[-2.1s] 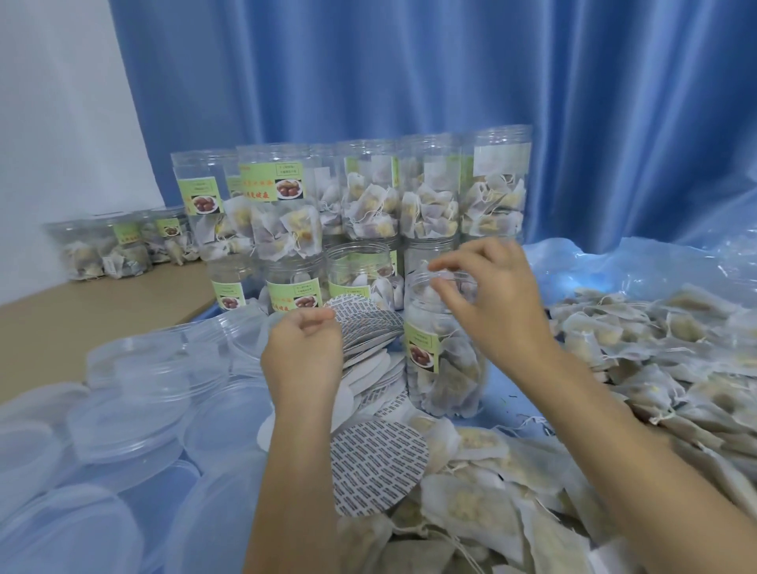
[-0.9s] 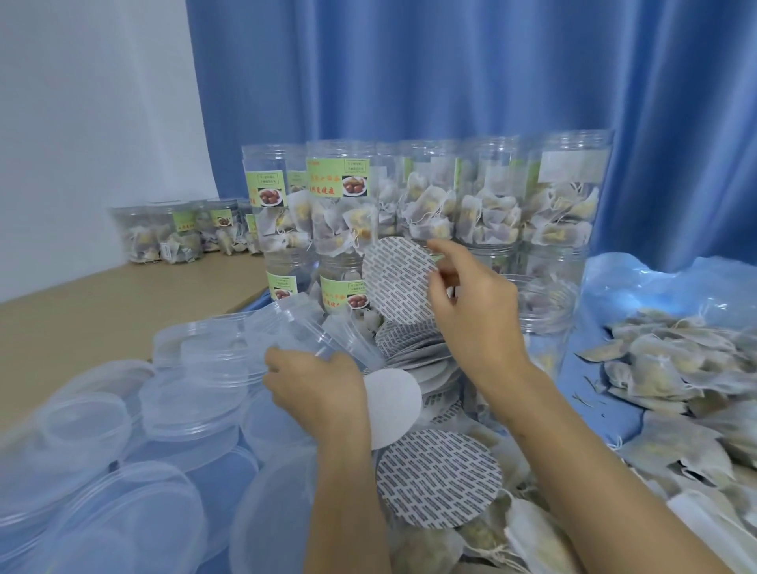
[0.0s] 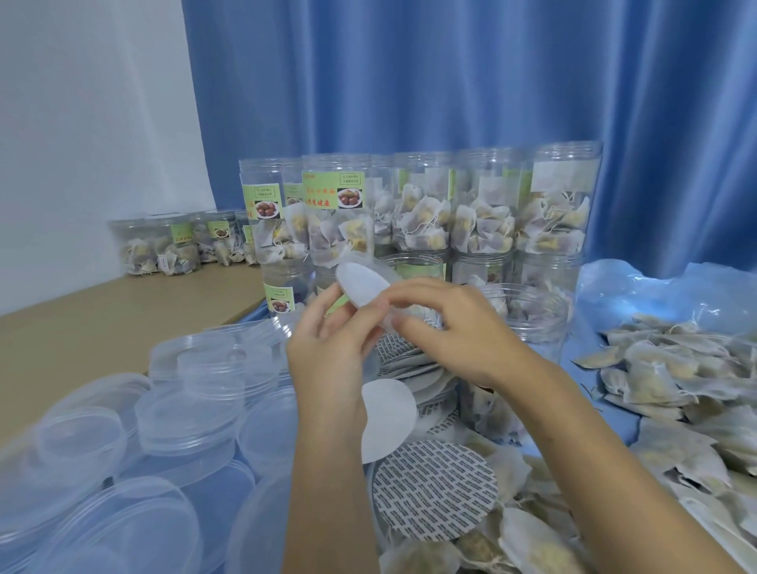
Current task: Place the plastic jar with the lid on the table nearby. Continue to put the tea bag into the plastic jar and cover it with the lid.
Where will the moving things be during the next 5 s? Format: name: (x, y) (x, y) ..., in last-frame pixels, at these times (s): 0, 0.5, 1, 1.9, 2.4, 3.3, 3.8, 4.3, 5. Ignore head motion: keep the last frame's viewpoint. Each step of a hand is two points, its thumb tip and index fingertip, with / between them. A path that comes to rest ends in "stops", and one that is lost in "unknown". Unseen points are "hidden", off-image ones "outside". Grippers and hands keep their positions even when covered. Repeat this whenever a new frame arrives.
clear plastic jar of tea bags with green label: (520, 349) (520, 349) (520, 349) (533, 290) (419, 320) (451, 282) (363, 262) (54, 280) (171, 297)
clear plastic lid: (369, 288) (406, 271) (503, 294) (585, 231) (498, 312) (495, 233) (389, 202) (77, 213) (168, 254)
round printed seal liner: (365, 288) (406, 271) (504, 290) (588, 228) (503, 312) (499, 230) (389, 197) (72, 208) (165, 250)
left hand: (384, 301)/(355, 275) (373, 284)/(371, 267) (453, 306)/(451, 295) (471, 274)/(482, 286) (385, 305)/(400, 297) (393, 272)/(426, 275) (324, 319)/(332, 242) outside (92, 321)/(49, 303)
right hand: (387, 315)/(367, 301) (411, 267)/(415, 205) (478, 309)/(472, 265) (601, 237)/(587, 186) (528, 345)/(513, 239) (524, 297)/(548, 215) (338, 251)/(402, 170) outside (80, 279)/(124, 278)

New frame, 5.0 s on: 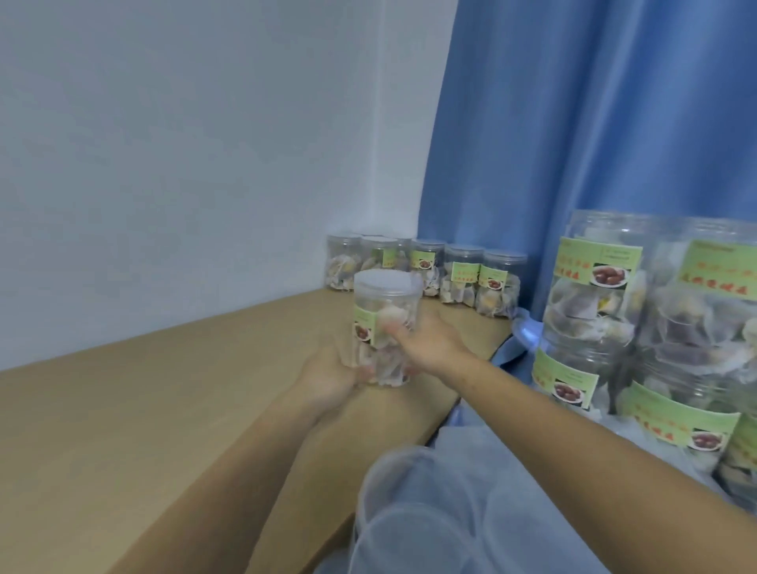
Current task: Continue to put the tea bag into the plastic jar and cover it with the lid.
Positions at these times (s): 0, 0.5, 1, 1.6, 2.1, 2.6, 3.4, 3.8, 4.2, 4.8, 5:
clear plastic jar of tea bags with green label: (384, 329) (425, 279) stops
clear plastic jar of tea bags with green label: (707, 302) (707, 302) (707, 302) (750, 299) outside outside hidden hidden hidden hidden hidden
clear plastic lid: (387, 283) (426, 250) stops
round printed seal liner: (387, 279) (427, 248) (427, 248) (427, 248) (427, 248) (427, 248) hidden hidden hidden hidden hidden
left hand: (377, 367)/(328, 330) (451, 346)/(454, 313) outside outside/(689, 253) outside outside outside outside outside outside outside
right hand: (376, 318)/(396, 318) (462, 345)/(448, 343) outside outside outside outside outside outside outside outside outside

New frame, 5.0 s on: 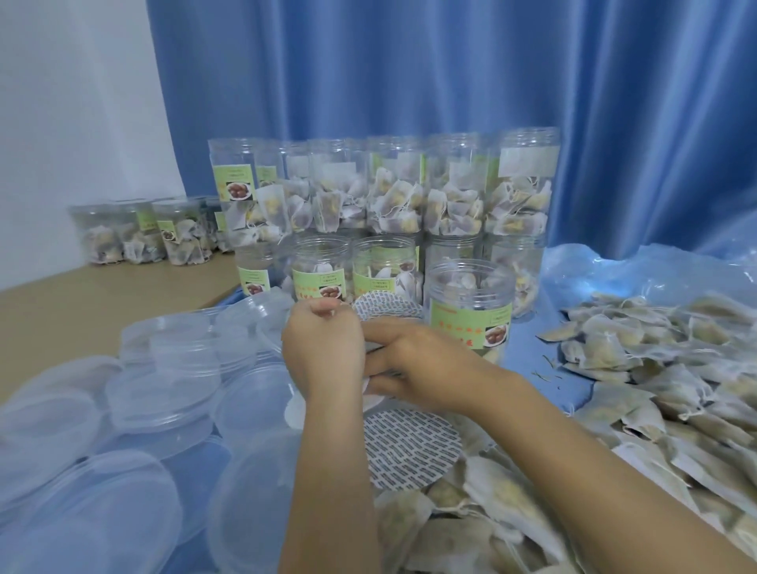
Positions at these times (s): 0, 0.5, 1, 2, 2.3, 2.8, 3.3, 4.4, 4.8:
clear plastic jar of tea bags with green label: (470, 317) (470, 317) (470, 317) (470, 317) (470, 317) (470, 317) (470, 317) (410, 298) (407, 309)
clear plastic lid: (287, 337) (287, 337) (302, 330) (379, 298) (383, 304) (474, 240) (462, 276) (509, 285) (496, 295)
round printed seal liner: hidden (367, 328) (384, 308) (382, 301) (382, 307) (468, 245) (466, 272) (489, 289) (476, 297)
left hand: (333, 310)/(337, 297) (294, 384)/(276, 377) (268, 324)/(261, 322) (366, 259)/(370, 259) (370, 257)/(350, 257) (417, 264)/(427, 271) (371, 292)/(376, 294) (358, 263)/(355, 270) (346, 270)/(348, 277)
right hand: (356, 375)/(336, 370) (393, 328)/(392, 319) (409, 305)/(405, 292) (414, 272)/(381, 289) (361, 339)/(364, 239) (429, 273)/(460, 193) (431, 303)/(432, 256) (507, 292)/(489, 212) (484, 350)/(461, 236)

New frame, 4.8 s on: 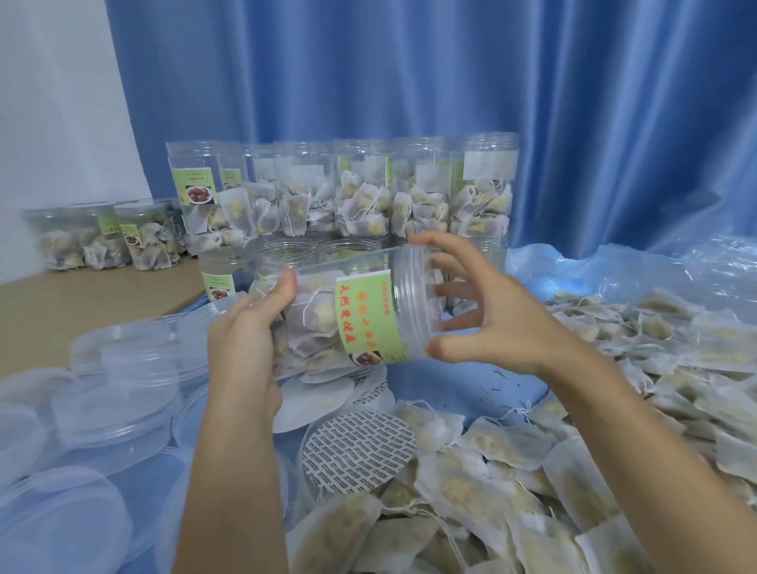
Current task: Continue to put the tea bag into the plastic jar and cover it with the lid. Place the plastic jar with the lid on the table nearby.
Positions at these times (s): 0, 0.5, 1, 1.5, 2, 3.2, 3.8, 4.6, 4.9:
clear plastic jar of tea bags with green label: (352, 314) (348, 313) (350, 308) (361, 308) (374, 266) outside (167, 255) (188, 233) (188, 233)
clear plastic lid: (418, 301) (410, 291) (421, 298) (433, 302) (406, 208) outside (166, 219) (184, 204) (184, 204)
round printed seal liner: (422, 301) (415, 292) (425, 298) (417, 247) (409, 201) outside (147, 215) (179, 197) (179, 197)
left hand: (300, 276)/(304, 282) (287, 275)/(308, 283) (288, 269)/(297, 276) (307, 274)/(295, 273) (300, 260)/(335, 267) outside (84, 291)/(58, 269) (224, 243)/(234, 220) (256, 204)/(209, 188)
right hand: (431, 352)/(407, 241) (443, 356)/(369, 282) (408, 367)/(392, 239) (428, 289)/(418, 241) (430, 294)/(446, 196) outside (115, 264)/(123, 273) (204, 212)/(205, 212) (243, 185)/(254, 172)

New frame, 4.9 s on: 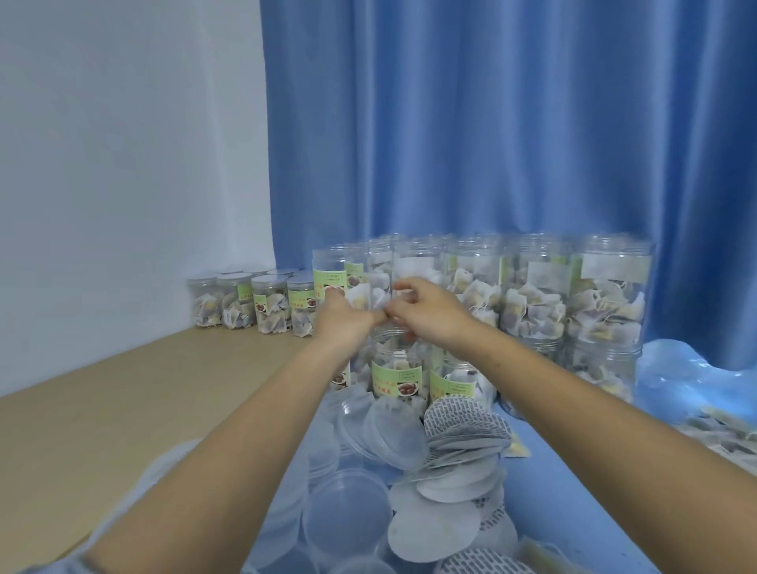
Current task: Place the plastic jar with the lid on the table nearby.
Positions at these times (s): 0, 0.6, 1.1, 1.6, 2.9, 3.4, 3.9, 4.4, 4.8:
clear plastic jar of tea bags with green label: (338, 284) (342, 283) (385, 280) (578, 402) (565, 472) stops
round printed seal liner: hidden hidden hidden hidden hidden (475, 426) (453, 427) (450, 429) (446, 430)
left hand: (391, 313)/(348, 292) (357, 301)/(305, 279) (399, 312)/(362, 263) (601, 436)/(541, 378) (530, 426)/(524, 415) (433, 414)/(439, 401) (402, 450)/(381, 428) (404, 435)/(395, 452) (390, 438)/(376, 427)
right hand: (383, 299)/(389, 281) (337, 290)/(380, 272) (362, 296)/(400, 269) (558, 405)/(580, 370) (571, 490)/(561, 472) (526, 394)/(517, 384) (475, 439)/(459, 434) (459, 442)/(435, 426) (441, 439)/(437, 429)

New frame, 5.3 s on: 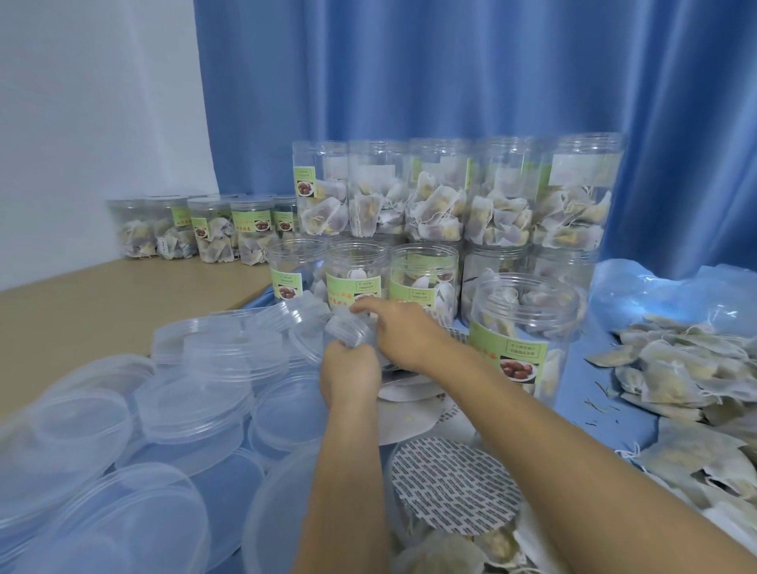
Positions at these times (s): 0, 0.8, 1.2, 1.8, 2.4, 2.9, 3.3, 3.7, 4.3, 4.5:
clear plastic jar of tea bags with green label: (522, 343) (522, 343) (522, 343) (522, 343) (522, 343) (522, 343) (522, 343) (547, 301) (455, 307) (449, 317)
clear plastic lid: (350, 330) (343, 319) (343, 315) (343, 310) (427, 267) (527, 282) (529, 291) (632, 238) (552, 299) (546, 310)
round printed seal liner: (409, 320) (417, 316) (402, 314) (432, 278) (427, 268) (524, 278) (526, 287) (623, 236) (563, 293) (545, 309)
left hand: (356, 359)/(356, 356) (359, 291)/(342, 307) (363, 306)/(357, 289) (293, 325)/(301, 303) (381, 267)/(392, 264) (446, 306)/(451, 309) (439, 321)/(449, 314) (464, 290)/(439, 298) (419, 279)/(414, 284) (414, 280)/(408, 307)
right hand: (382, 326)/(346, 299) (389, 343)/(370, 297) (400, 332)/(396, 288) (469, 285)/(470, 255) (432, 270)/(456, 216) (494, 299)/(494, 250) (489, 322)/(491, 266) (576, 257)/(578, 202) (538, 350)/(530, 234) (540, 380)/(517, 276)

